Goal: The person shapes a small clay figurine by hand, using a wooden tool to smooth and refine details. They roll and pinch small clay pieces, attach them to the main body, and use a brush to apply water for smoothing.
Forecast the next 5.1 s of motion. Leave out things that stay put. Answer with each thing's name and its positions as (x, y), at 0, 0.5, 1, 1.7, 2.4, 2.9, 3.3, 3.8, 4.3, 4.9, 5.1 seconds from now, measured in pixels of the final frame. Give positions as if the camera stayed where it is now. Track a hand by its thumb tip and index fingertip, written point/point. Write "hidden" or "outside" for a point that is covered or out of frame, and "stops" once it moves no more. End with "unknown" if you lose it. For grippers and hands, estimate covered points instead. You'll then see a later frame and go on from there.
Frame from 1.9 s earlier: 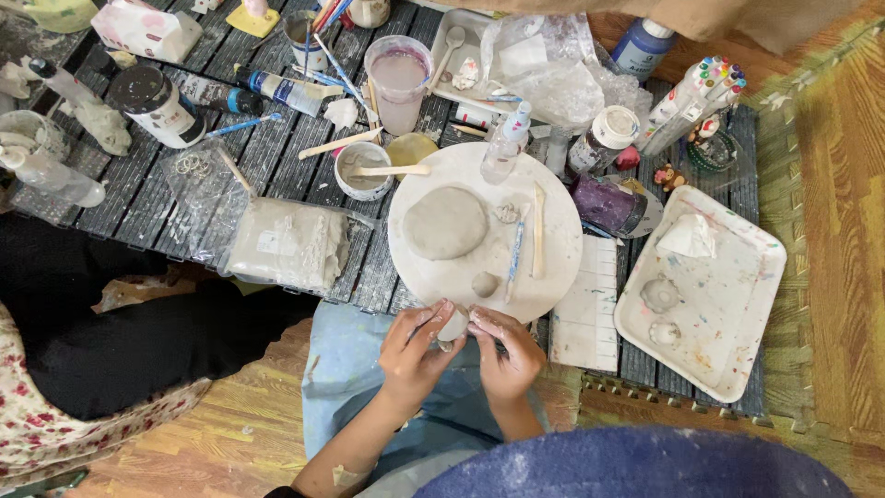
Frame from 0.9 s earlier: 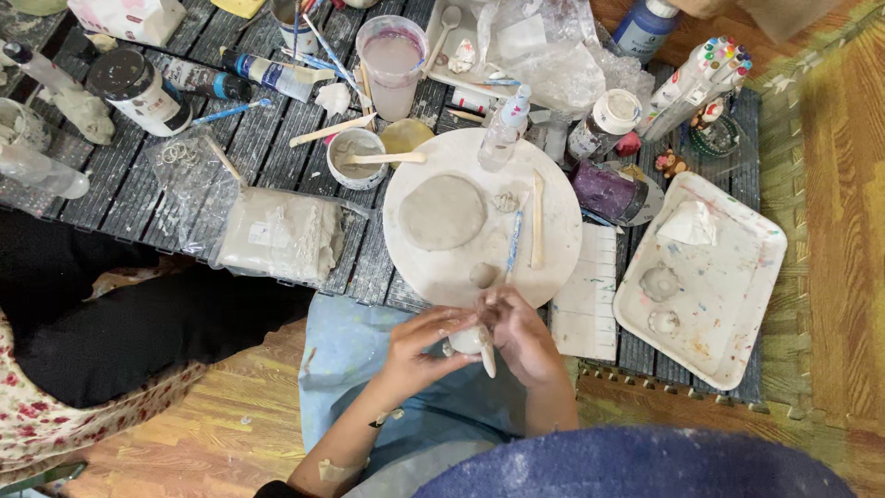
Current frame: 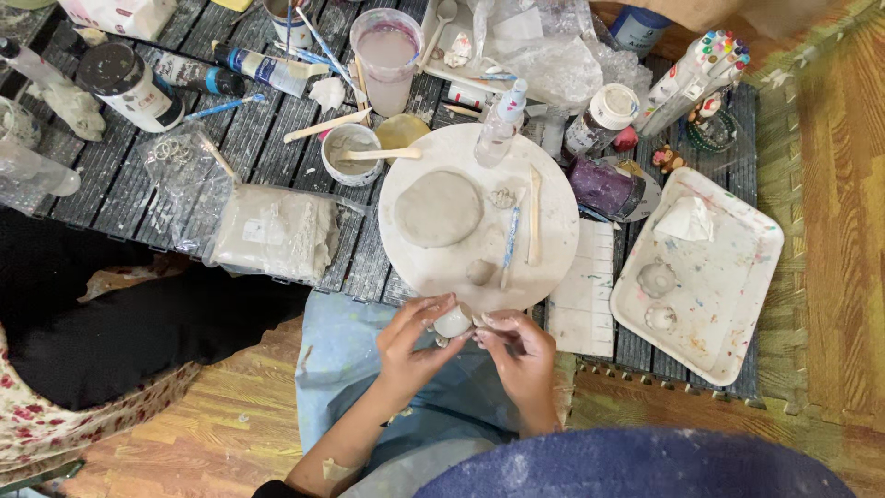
left hand: (465, 330)/(449, 302) (466, 327)/(448, 305) (465, 322)/(445, 285) (463, 333)/(468, 299) (469, 339)/(469, 302) (467, 336)/(470, 309) (464, 337)/(470, 311) (462, 336)/(471, 314) (469, 342)/(475, 320) stops

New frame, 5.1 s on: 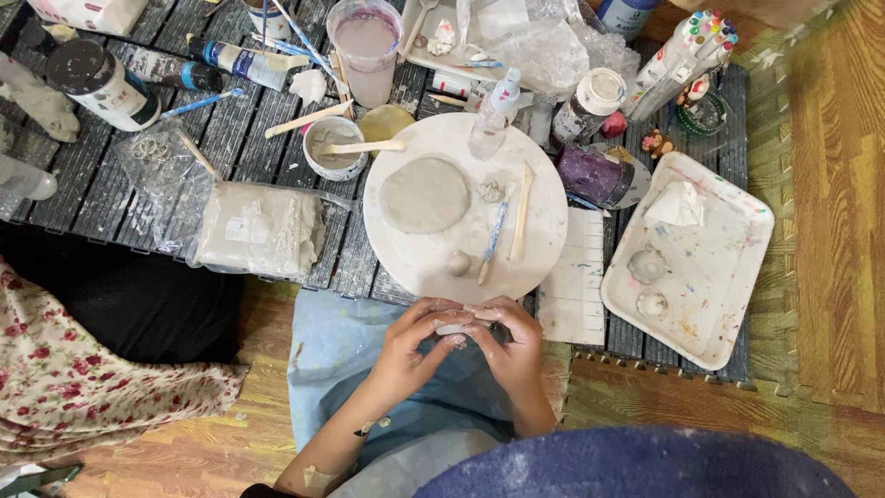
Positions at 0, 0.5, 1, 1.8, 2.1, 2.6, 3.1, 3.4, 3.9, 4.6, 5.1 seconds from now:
small grey clay figurine: (452, 329) (452, 330) (449, 328) (447, 324) (429, 300) (421, 293) (425, 303) (415, 300) (383, 270) (392, 259) (388, 264)
small rough lump of grey clay: (489, 190) (489, 190) (489, 190) (489, 190) (489, 190) (489, 190) (489, 190) (489, 190) (485, 197) (546, 216) (482, 287)
left hand: (461, 339)/(467, 318) (460, 340)/(466, 319) (456, 338)/(462, 316) (456, 334)/(458, 302) (436, 311)/(406, 255) (418, 295)/(411, 257) (435, 308)/(431, 267) (427, 303)/(418, 261) (400, 274)/(384, 219) (407, 259)/(398, 227) (485, 313)/(486, 275)
right hand: (469, 327)/(475, 314) (471, 328)/(475, 313) (481, 324)/(482, 314) (471, 324)/(474, 311) (489, 305)/(484, 288) (467, 302)/(473, 280) (458, 298)/(459, 287) (485, 290)/(481, 277) (481, 211)/(485, 185) (561, 210)/(536, 215) (500, 275)/(480, 284)

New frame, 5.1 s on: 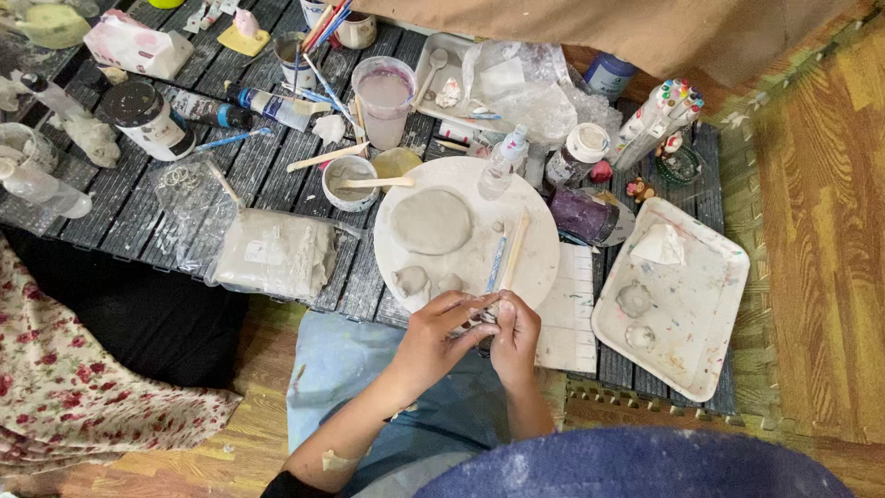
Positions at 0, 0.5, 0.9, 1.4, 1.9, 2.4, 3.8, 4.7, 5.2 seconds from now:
small rough lump of grey clay: (488, 313) (483, 314) (485, 315) (527, 304) (501, 288) (501, 293) (509, 295) (507, 330) (505, 355)
left hand: (492, 335)/(493, 299) (473, 326)/(481, 305) (479, 328)/(481, 307) (484, 263)/(484, 255) (499, 302)/(500, 289) (483, 301)/(493, 291) (470, 306)/(474, 278) (451, 317)/(472, 249) (514, 369)/(503, 309)
right hand: (505, 302)/(485, 311) (496, 305)/(478, 305) (495, 303)/(483, 301) (554, 287)/(529, 300) (515, 288)/(494, 276) (505, 284)/(497, 294) (524, 292)/(507, 283) (467, 377)/(489, 290) (586, 306)/(606, 240)

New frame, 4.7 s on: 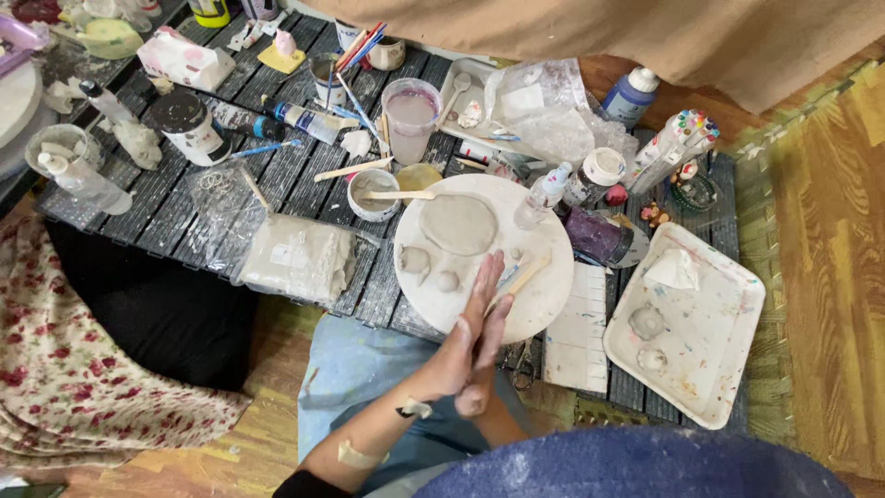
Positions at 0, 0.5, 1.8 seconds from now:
small rough lump of grey clay: (518, 344) (516, 367) hidden
left hand: (468, 323)/(489, 263) (524, 382)/(515, 323) (403, 321)/(464, 281)
right hand: (480, 385)/(503, 303) (596, 321)/(616, 260) (431, 371)/(430, 349)

